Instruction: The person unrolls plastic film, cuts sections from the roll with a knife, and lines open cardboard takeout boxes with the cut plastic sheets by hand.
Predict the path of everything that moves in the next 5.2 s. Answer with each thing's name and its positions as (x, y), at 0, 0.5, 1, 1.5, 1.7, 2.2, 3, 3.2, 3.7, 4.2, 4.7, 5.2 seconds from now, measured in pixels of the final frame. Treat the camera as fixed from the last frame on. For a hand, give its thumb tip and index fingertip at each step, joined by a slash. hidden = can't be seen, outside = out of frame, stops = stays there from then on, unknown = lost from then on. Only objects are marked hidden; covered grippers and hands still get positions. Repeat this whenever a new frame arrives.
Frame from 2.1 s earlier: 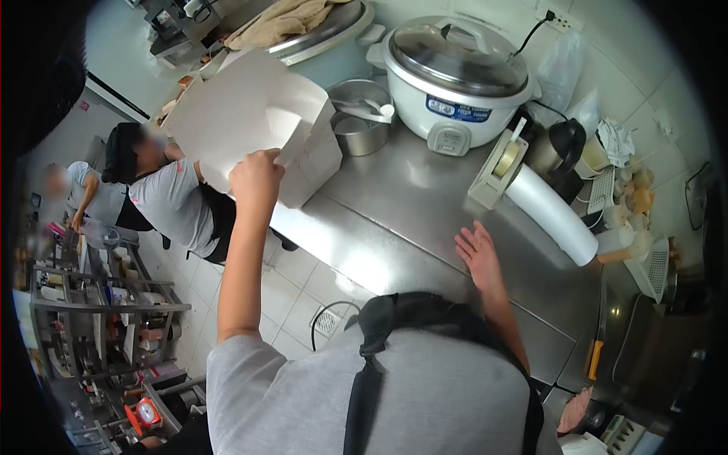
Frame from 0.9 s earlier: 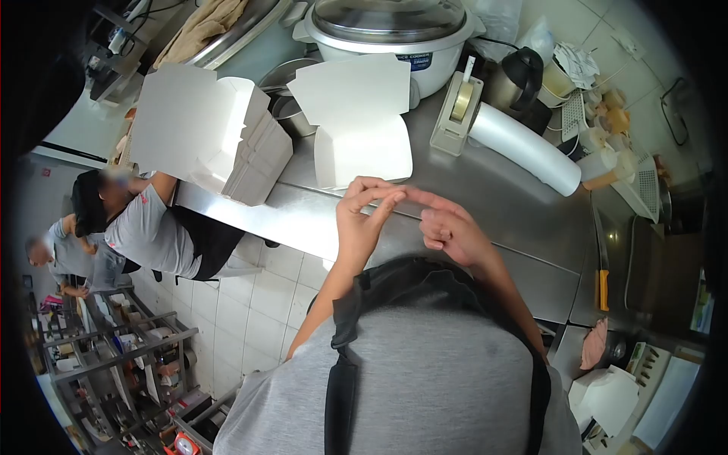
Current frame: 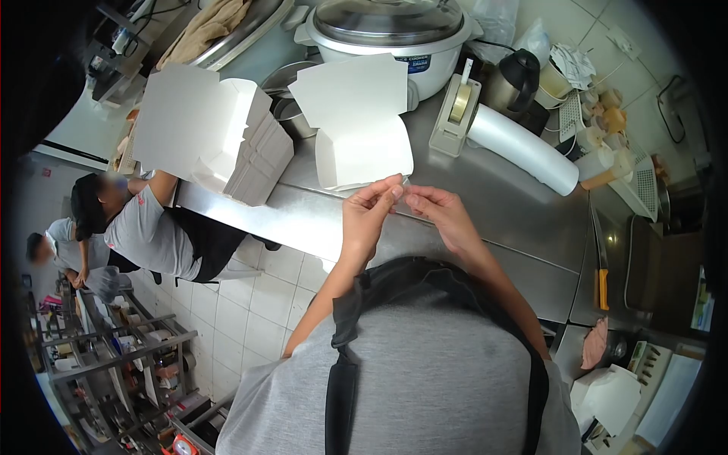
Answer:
roll of plastic film: (526, 148) (526, 148) (526, 148) (526, 148) (526, 148) (526, 148) (526, 148) (526, 148) (524, 151) (525, 156) (540, 160) (535, 166)
clear plastic sheet: hidden hidden hidden hidden hidden hidden hidden hidden (496, 172) (509, 182) (520, 212) (500, 249)
small piece of clear tape: (404, 185) (409, 185) (412, 188) (396, 179) (378, 156) hidden hidden hidden hidden hidden hidden hidden
left hand: (398, 188)/(399, 179) (402, 197)/(405, 178) (388, 207)/(409, 186) (380, 202)/(385, 176) (356, 191)/(341, 159) (351, 187)/(349, 184) (480, 138)/(477, 148) (484, 140)/(481, 147) (481, 160)/(482, 163) (476, 168)/(479, 175) (473, 237)/(473, 243) (440, 313)/(439, 319)
right hand: (412, 198)/(403, 189) (417, 189)/(408, 190) (419, 190)/(421, 204) (398, 180)/(401, 174) (381, 155)/(385, 153) (369, 154)/(372, 133) (547, 182)/(541, 185) (548, 179)/(540, 183) (537, 170)/(526, 176) (565, 201)/(553, 203) (580, 247)/(567, 246) (531, 321)/(519, 324)

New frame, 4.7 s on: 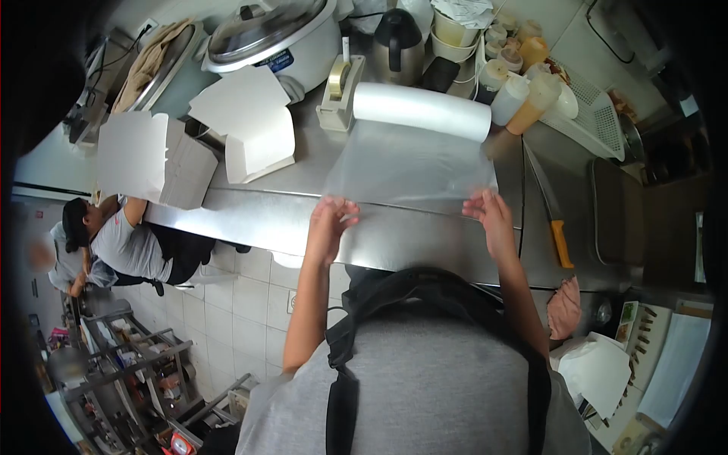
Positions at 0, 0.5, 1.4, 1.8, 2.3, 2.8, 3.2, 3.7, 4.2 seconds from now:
clear plastic sheet: (414, 168) (405, 212) (411, 202) stops
knife with yellow handle: (553, 210) (553, 210) (553, 210) (553, 210) (552, 210) (550, 209) (543, 203) (481, 157) (440, 129)
left hand: (337, 199)/(340, 205) (339, 282)/(340, 288) (346, 265)/(350, 266) (309, 259)/(309, 268) (429, 203)/(438, 171) (391, 193)/(382, 162) (368, 160)/(361, 160) (370, 153)/(368, 140) (368, 156)/(364, 138)
right hand: (487, 191)/(472, 193) (458, 286)/(447, 291) (439, 283)/(442, 277) (510, 276)/(503, 278) (547, 225)/(561, 201) (549, 231)/(557, 212) (541, 224)/(548, 219) (489, 159)/(492, 154) (454, 133)/(461, 131)

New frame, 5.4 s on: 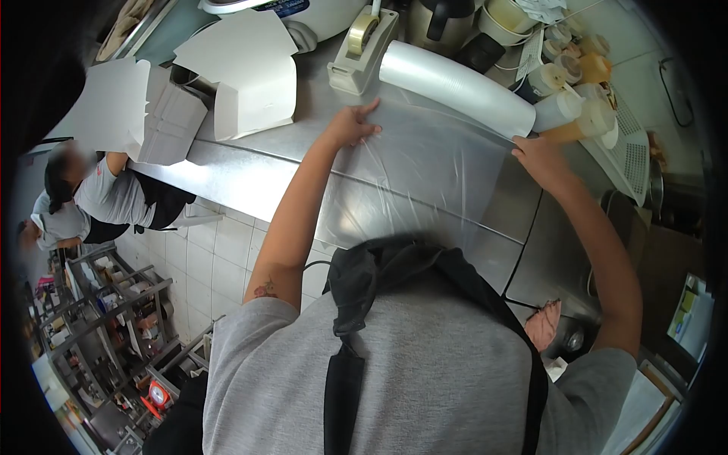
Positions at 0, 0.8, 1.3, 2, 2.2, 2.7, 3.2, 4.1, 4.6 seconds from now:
clear plastic sheet: (416, 180) (417, 180) (427, 179) (442, 187) (444, 187) (459, 216) (409, 209) (333, 225) (252, 285)
knife with yellow handle: (489, 129) (561, 190) (571, 231) hidden hidden hidden (553, 231) stops
left hand: (380, 131)/(379, 101) (379, 132)/(379, 101) (386, 131)/(377, 102) (421, 153)/(412, 140) (438, 146)/(432, 150) (454, 225)/(458, 224) (364, 202)/(371, 200) (291, 217)/(294, 209) (210, 288)/(218, 254)
right hand: (516, 153)/(517, 145) (577, 213)/(581, 207) (565, 253)/(574, 245) (492, 123)/(497, 86) (479, 118)/(480, 74) (478, 110)/(482, 69) (500, 213)/(501, 201) (374, 249)/(381, 222) (264, 285)/(261, 275)

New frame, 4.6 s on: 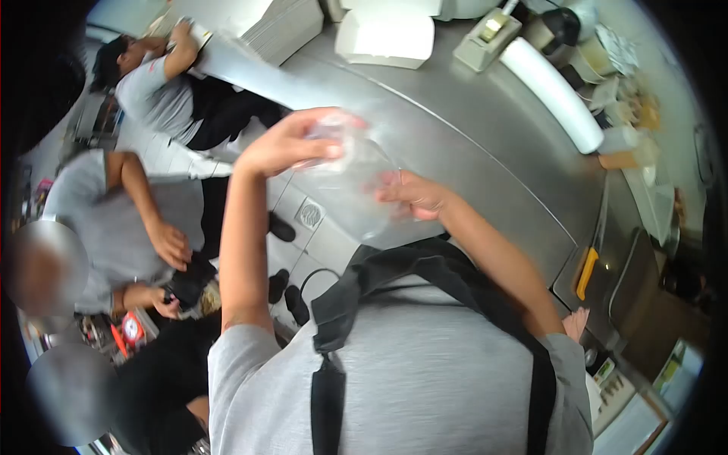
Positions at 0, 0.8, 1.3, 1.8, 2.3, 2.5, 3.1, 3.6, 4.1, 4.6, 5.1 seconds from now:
clear plastic sheet: (358, 188) (363, 198) (407, 171) (435, 146) (446, 71) (413, 51) (381, 48) (380, 48) (385, 50) (385, 49) (391, 58)
left hand: (341, 153)/(355, 128) (313, 224)/(320, 206) (318, 170)/(326, 150) (355, 98)/(347, 77) outside outside (341, 17)/(338, 18) (332, 9)/(333, 16) (331, 17)/(330, 25) (394, 40)/(394, 15) (396, 57)/(394, 31)
right hand: (372, 192)/(359, 187) (411, 206)/(398, 201) (468, 197)/(458, 185) (509, 152)/(500, 142) (518, 64)/(506, 56) (497, 36)/(484, 31) (444, 7)/(442, 4) (440, 20)/(452, 16) (448, 31)/(445, 27) (438, 32)/(434, 20) (401, 54)/(396, 29)

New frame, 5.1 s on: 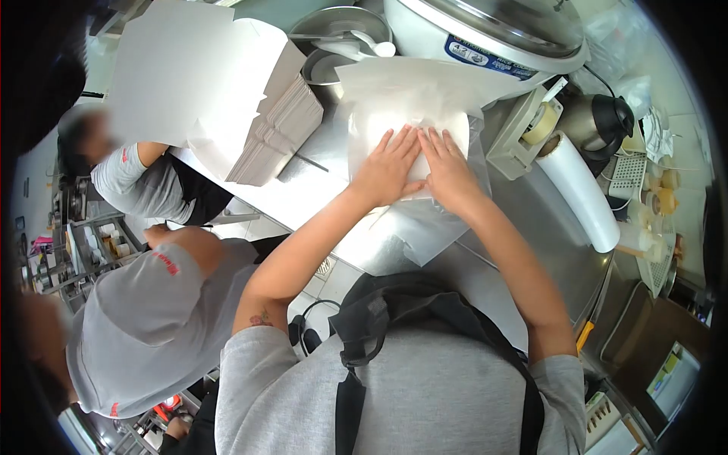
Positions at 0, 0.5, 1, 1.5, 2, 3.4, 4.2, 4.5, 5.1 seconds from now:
white cardboard takeout box: (409, 123) (398, 123) (399, 118) (412, 116) (419, 123) (419, 123) (395, 140) (386, 154) (376, 184)
clear plastic sheet: (415, 171) (403, 169) (401, 167) (405, 172) (421, 174) (391, 208) (384, 176) (384, 190) (389, 212)
left hand: (423, 180)/(420, 137) (377, 145)/(371, 116) (371, 159)/(388, 139) (382, 118)/(397, 93) (391, 182)/(400, 172) (317, 198)/(344, 188) (310, 172)/(329, 171) (311, 164)/(319, 166) (374, 208)/(385, 185)
right hand: (428, 172)/(423, 135) (418, 146)/(420, 117) (409, 162)/(416, 123) (437, 143)/(428, 121) (458, 154)/(457, 155) (479, 216)/(446, 202) (464, 164)/(448, 166) (458, 165)/(452, 171) (464, 185)/(471, 182)

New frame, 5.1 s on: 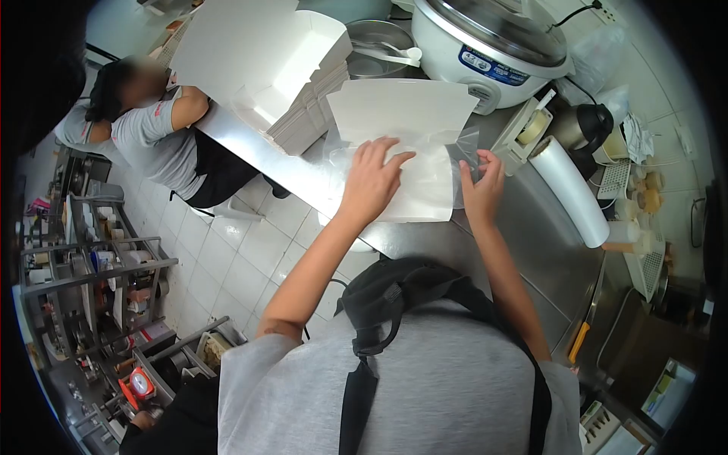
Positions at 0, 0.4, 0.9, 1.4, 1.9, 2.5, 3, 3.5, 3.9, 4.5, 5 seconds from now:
white cardboard takeout box: (400, 150) (400, 147) (409, 143) (411, 121) (370, 149) (473, 103) (479, 126) stops
white cardboard takeout box: (271, 55) (271, 55) (271, 55) (267, 52) (435, 109) (417, 114) (419, 124) (405, 117) (404, 114) stops
clear plastic sheet: (409, 173) (405, 179) (409, 167) (476, 145) stops
left hand: (396, 172)/(408, 150) (399, 202)/(385, 166) (378, 184)/(372, 151) (316, 74)/(310, 65) (440, 183)/(466, 173) (410, 181)/(422, 174) (431, 183)/(425, 179) (412, 179)/(422, 172) stops
right hand: (471, 160)/(477, 158) (405, 181)/(398, 158) (418, 186)/(433, 146) (427, 170)/(423, 154) (426, 168)/(432, 137) (457, 162)/(461, 135) (480, 154)/(485, 139) (520, 150)/(516, 154) (531, 147)/(523, 146) (522, 160)/(513, 156) (517, 162)/(510, 157)

